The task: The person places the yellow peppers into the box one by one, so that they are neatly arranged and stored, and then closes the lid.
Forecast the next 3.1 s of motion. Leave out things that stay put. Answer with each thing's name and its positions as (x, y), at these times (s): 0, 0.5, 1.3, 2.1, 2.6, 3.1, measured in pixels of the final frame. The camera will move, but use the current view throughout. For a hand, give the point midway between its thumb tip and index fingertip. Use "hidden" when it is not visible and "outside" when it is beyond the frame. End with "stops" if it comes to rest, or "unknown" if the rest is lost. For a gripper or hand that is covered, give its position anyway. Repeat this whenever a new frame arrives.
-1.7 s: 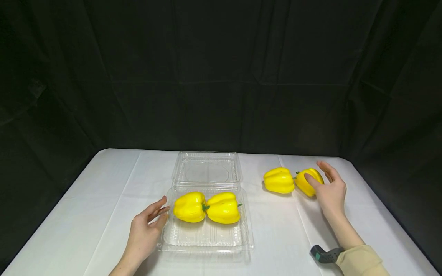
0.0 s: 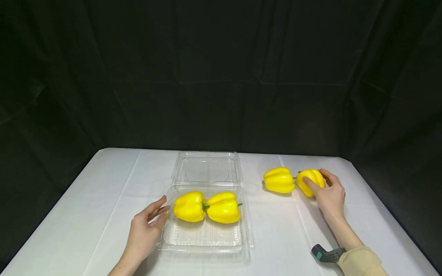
yellow bell pepper: (311, 182) (310, 182) (315, 181) (304, 179) (292, 180) hidden
right hand: (318, 172) (314, 171) (320, 170) (309, 166) (297, 167) unknown

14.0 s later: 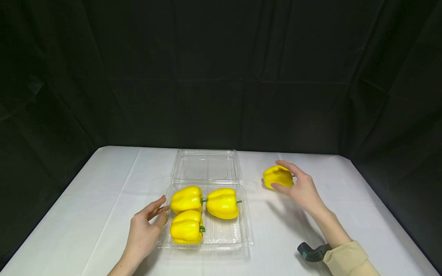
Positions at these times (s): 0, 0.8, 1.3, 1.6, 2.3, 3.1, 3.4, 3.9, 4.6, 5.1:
right hand: (280, 172) (287, 170) (288, 171) (288, 171) (289, 173) (290, 177) (288, 178) (287, 178) (286, 176) (282, 177)

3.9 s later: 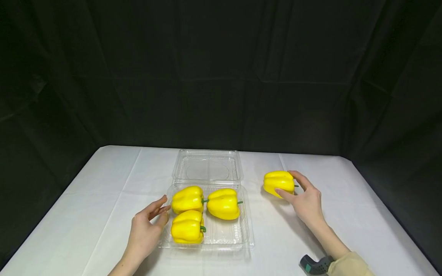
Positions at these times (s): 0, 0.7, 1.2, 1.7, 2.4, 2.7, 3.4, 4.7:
yellow bell pepper: (279, 184) (278, 183) (273, 184) (268, 186) (262, 190) (255, 194) (245, 202) (227, 223)
right hand: (289, 179) (288, 177) (283, 177) (277, 179) (272, 183) (266, 187) (256, 195) (238, 214)

